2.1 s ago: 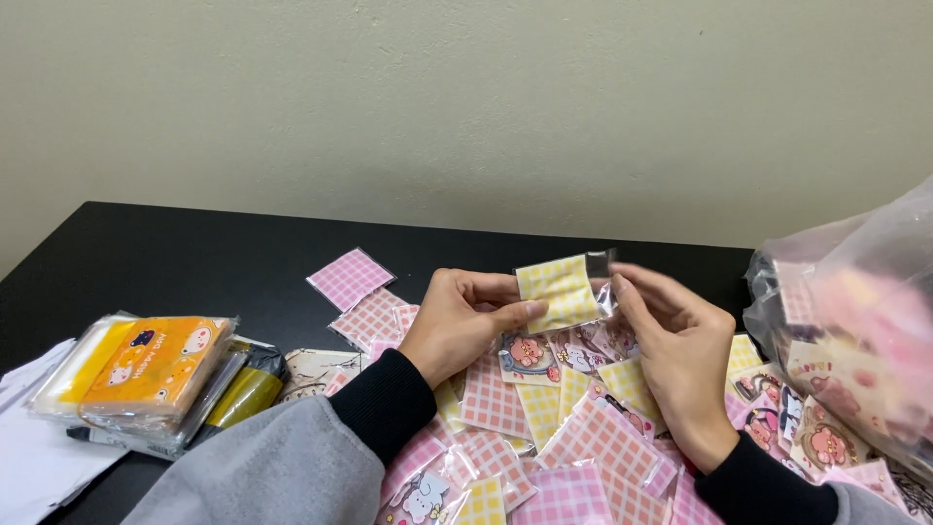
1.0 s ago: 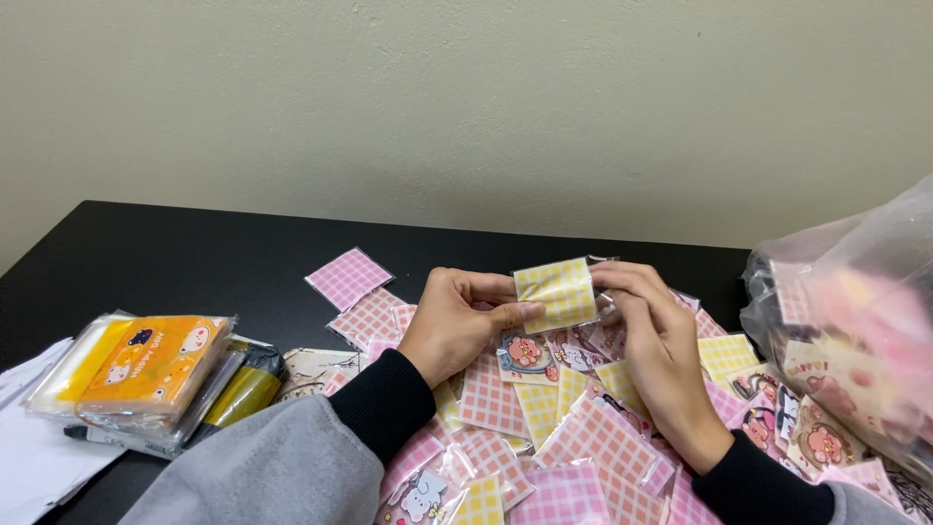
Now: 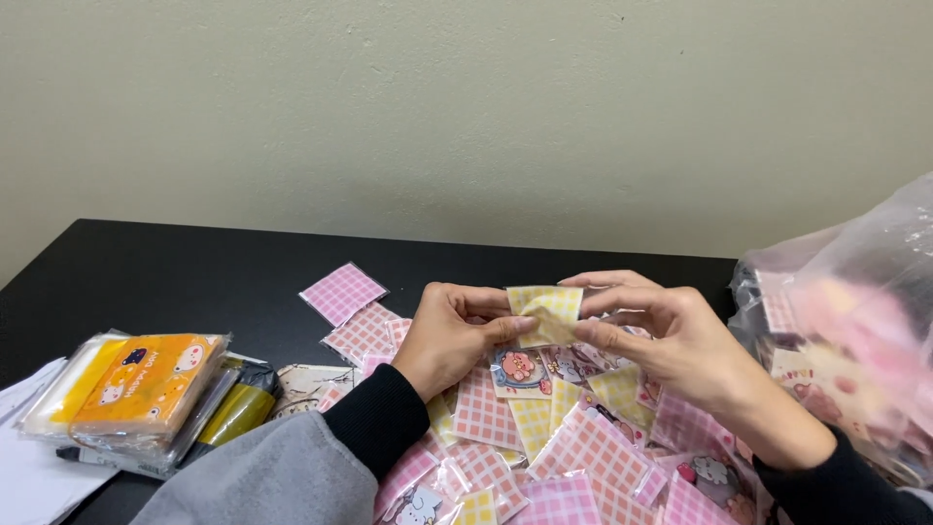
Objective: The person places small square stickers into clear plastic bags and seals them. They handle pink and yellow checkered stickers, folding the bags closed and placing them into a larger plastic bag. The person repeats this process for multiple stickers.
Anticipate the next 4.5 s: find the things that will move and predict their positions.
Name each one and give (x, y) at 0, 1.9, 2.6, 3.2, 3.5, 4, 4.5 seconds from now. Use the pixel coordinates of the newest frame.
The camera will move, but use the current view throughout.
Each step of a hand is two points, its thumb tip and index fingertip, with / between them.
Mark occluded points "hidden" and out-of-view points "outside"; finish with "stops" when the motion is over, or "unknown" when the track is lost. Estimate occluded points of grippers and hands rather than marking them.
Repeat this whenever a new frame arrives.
yellow checkered sticker in clear sleeve: (545, 315) (539, 296) (555, 299) (569, 315) (563, 319) (557, 322) (554, 328)
left hand: (535, 326)/(541, 306) (512, 304)/(529, 318) (534, 320)/(538, 310) (541, 329)/(550, 309) (518, 296)/(527, 290) (524, 310)/(529, 302) (524, 311)/(528, 303)
right hand: (585, 331)/(573, 318) (686, 265)/outside (618, 298)/(581, 315) (613, 306)/(598, 303) (608, 312)/(599, 301) stops

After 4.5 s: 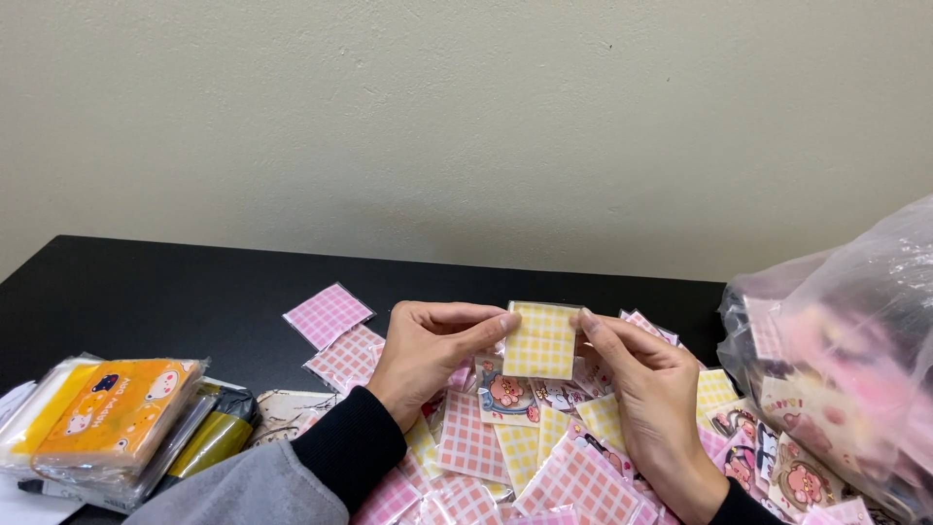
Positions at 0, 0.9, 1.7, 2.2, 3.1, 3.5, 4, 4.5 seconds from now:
yellow checkered sticker in clear sleeve: (541, 341) (541, 338) (544, 339) (544, 336) (544, 337) (551, 334) (525, 366) (523, 354)
left hand: (510, 324)/(515, 316) (509, 322)/(512, 311) (511, 325)/(513, 315) (510, 322)/(513, 312) (510, 326)/(509, 319) (498, 310)/(500, 301) (532, 345)/(533, 343) (508, 311)/(523, 327)
right hand: (593, 329)/(583, 314) (586, 331)/(583, 313) (582, 330)/(591, 306) (575, 332)/(573, 318) (583, 329)/(575, 312) (587, 325)/(580, 310) (559, 350)/(549, 333) (561, 344)/(552, 329)

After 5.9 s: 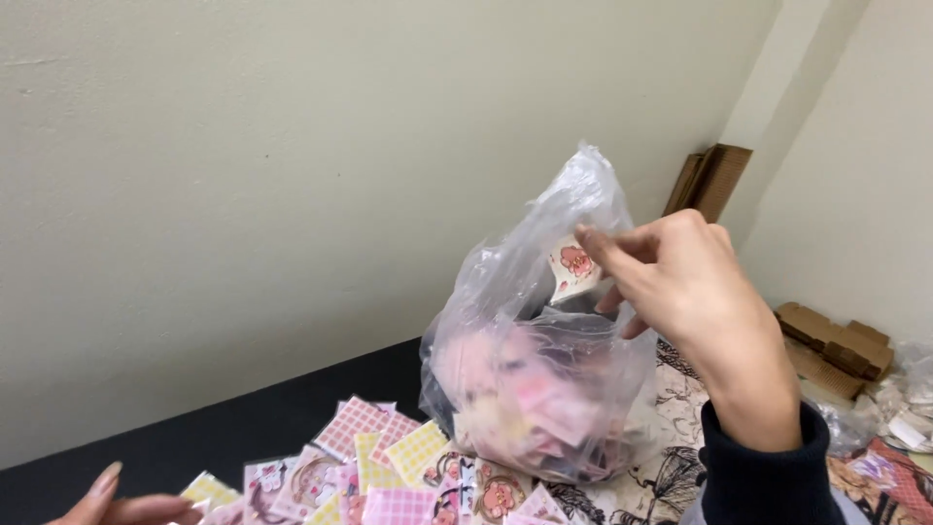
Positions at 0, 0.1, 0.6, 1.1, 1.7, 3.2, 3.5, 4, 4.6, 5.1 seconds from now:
coral-pink checkered sticker in clear sleeve: (354, 427) (354, 427) (354, 427) (354, 405) (152, 491) (183, 502) (179, 507) (167, 484) (180, 494) (186, 484)
right hand: (570, 235)/(579, 265) (567, 250)/(569, 266) (365, 342)/(388, 369) (352, 434)/(367, 413) (208, 507)/(188, 467) (238, 486)/(241, 438) (228, 485)/(228, 464) (223, 503)/(210, 452) (224, 498)/(210, 450) (223, 493)/(209, 447)

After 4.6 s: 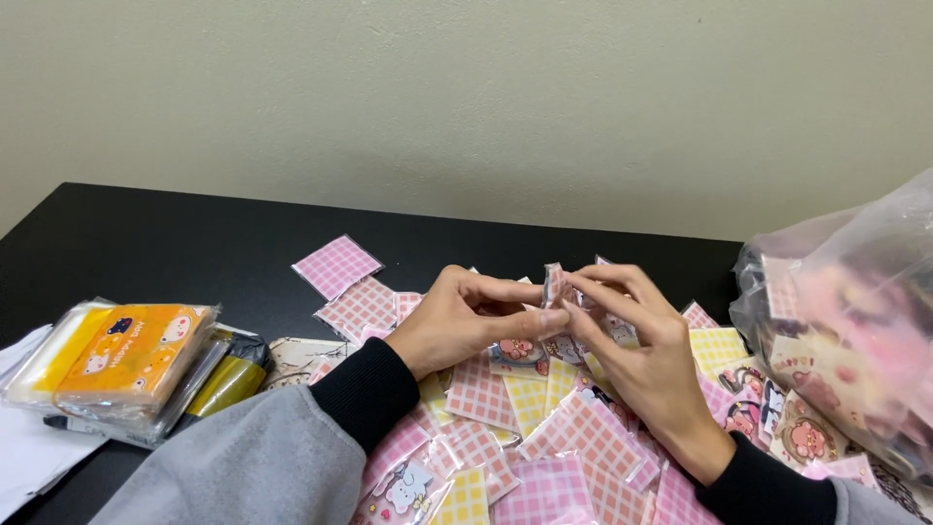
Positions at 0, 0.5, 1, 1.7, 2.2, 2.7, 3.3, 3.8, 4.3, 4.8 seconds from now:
coral-pink checkered sticker in clear sleeve: (554, 298) (559, 292) (562, 299) (550, 309) (538, 301) (548, 306) stops
left hand: (555, 325)/(572, 297) (550, 337)/(566, 293) (557, 336)/(567, 304) (560, 324)/(548, 330) (547, 312)/(557, 309) (548, 312)/(566, 308) (555, 321)/(552, 339) (558, 326)/(558, 341) (559, 326)/(561, 340) (559, 329)/(562, 322)
right hand: (569, 318)/(565, 276) (572, 312)/(571, 271) (576, 313)/(564, 279) (568, 323)/(565, 277) (565, 323)/(569, 279) (569, 320)/(571, 278) (570, 323)/(570, 291) (568, 325)/(568, 293) (566, 331)/(566, 293) (563, 315)/(560, 297)

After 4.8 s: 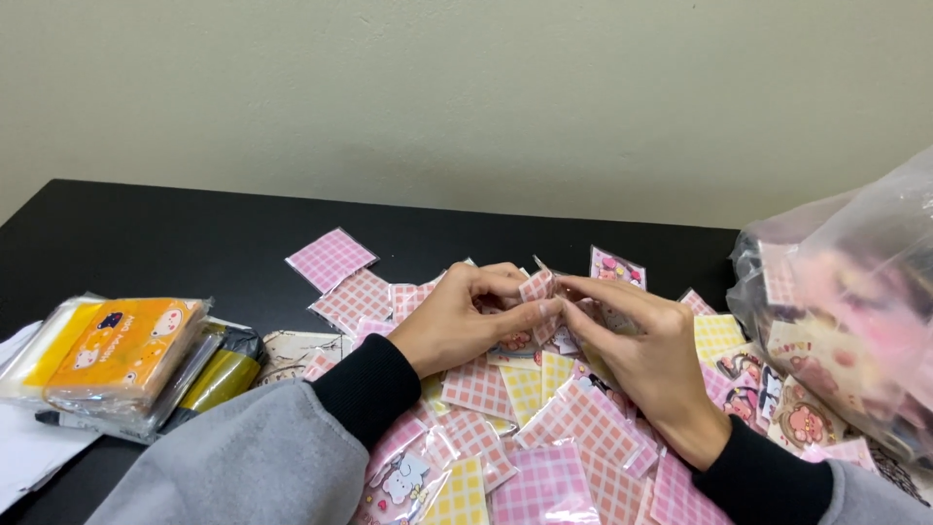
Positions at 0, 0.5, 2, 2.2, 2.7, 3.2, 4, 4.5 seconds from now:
left hand: (555, 317)/(558, 311) (551, 314)/(560, 294) (545, 312)/(557, 294) (544, 313)/(557, 293) (544, 314)/(554, 288) (537, 305)/(546, 277) stops
right hand: (559, 304)/(556, 285) (561, 303)/(559, 276) (580, 299)/(582, 279) (585, 293)/(587, 275) (609, 275)/(606, 257) (621, 270)/(599, 280) (597, 274)/(572, 288) (624, 254)/(614, 284)

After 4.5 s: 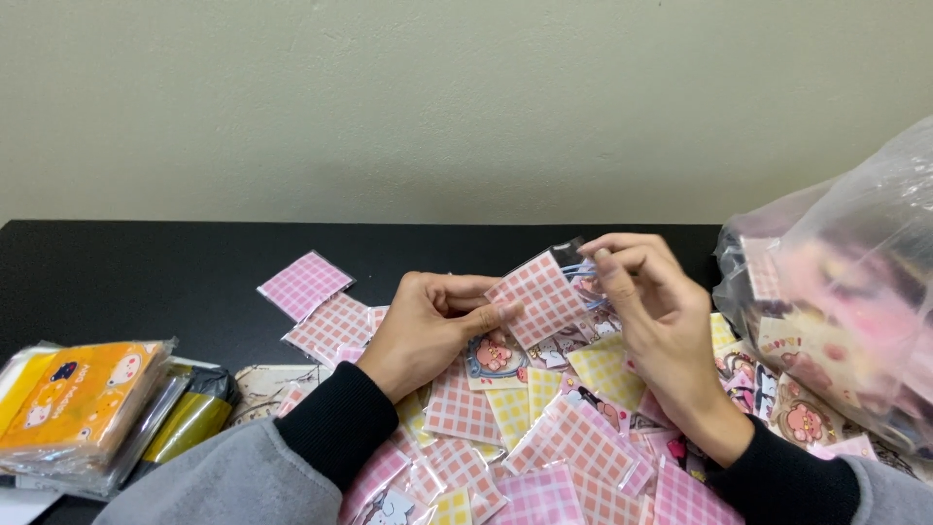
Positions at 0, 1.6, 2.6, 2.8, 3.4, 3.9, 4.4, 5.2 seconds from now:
coral-pink checkered sticker in clear sleeve: (536, 299) (440, 312) (552, 289) (556, 292) (557, 297) (547, 303) (542, 307) (535, 309)
left hand: (518, 315)/(523, 281) (396, 338)/(411, 324) (522, 311)/(537, 302) (522, 313)/(540, 299) (505, 285)/(515, 280) (508, 295)/(515, 286) (504, 293)/(509, 285) (501, 289)/(508, 280)
right hand: (603, 257)/(595, 289) outside (614, 266)/(585, 276) (605, 279)/(588, 274) (598, 288)/(589, 272) (589, 293)/(581, 279) stops

